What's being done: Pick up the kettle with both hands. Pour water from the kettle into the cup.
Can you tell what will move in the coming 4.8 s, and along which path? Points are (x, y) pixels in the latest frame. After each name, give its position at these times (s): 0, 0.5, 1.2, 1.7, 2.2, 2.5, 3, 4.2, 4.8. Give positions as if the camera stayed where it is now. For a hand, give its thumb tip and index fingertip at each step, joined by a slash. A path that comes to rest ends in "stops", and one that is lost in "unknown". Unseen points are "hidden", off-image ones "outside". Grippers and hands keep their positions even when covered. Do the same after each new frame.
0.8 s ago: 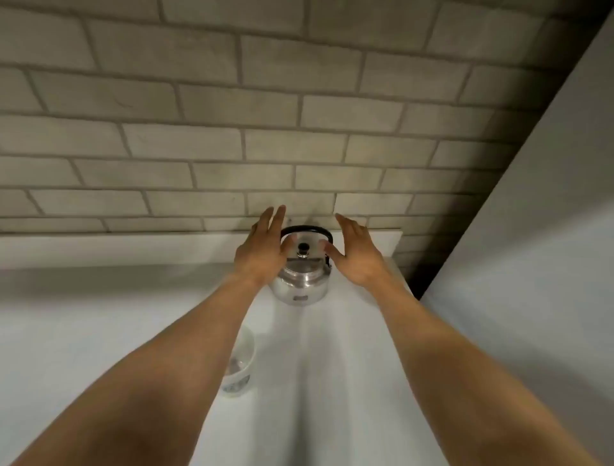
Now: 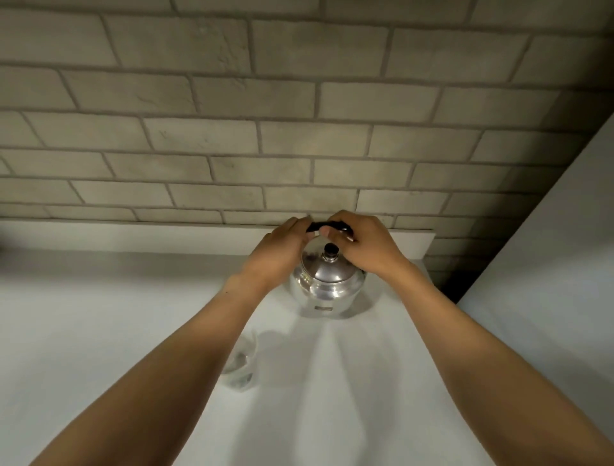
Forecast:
silver kettle with black handle: (328, 277) (346, 347) (335, 362) (326, 365) (330, 355) (331, 351) (334, 345) (328, 339) (322, 336)
left hand: (311, 233)/(312, 228) (342, 364)/(331, 325) (343, 375)/(315, 322) (323, 362)/(294, 314) (316, 354)/(291, 307) (316, 346)/(292, 300) (315, 341)/(288, 297) (305, 336)/(283, 293) (299, 335)/(284, 295)
right hand: (324, 227)/(324, 230) (332, 283)/(334, 282) (306, 298)/(312, 292) (256, 299)/(272, 289) (233, 302)/(253, 286) (227, 298)/(248, 283) (220, 294)/(242, 282) (213, 300)/(244, 287) (209, 301)/(231, 284)

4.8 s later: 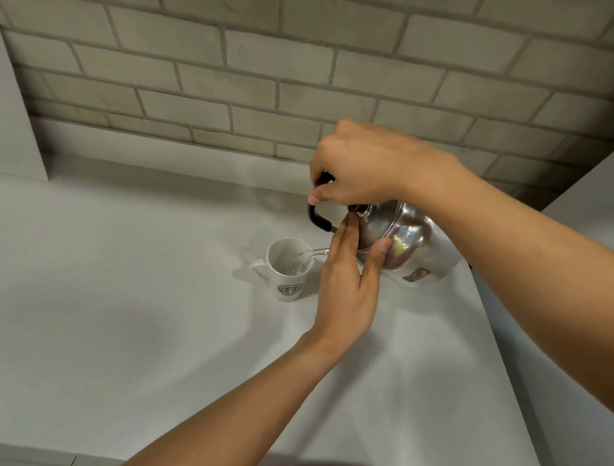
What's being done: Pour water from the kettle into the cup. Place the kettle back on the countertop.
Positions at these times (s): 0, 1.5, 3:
silver kettle with black handle: (401, 238) (386, 263) (358, 210)
left hand: (382, 234)/(362, 208) (379, 262)/(363, 232) (345, 169)/(352, 166)
right hand: (304, 198)/(319, 189) (338, 197)/(344, 191) (390, 180)/(383, 169)

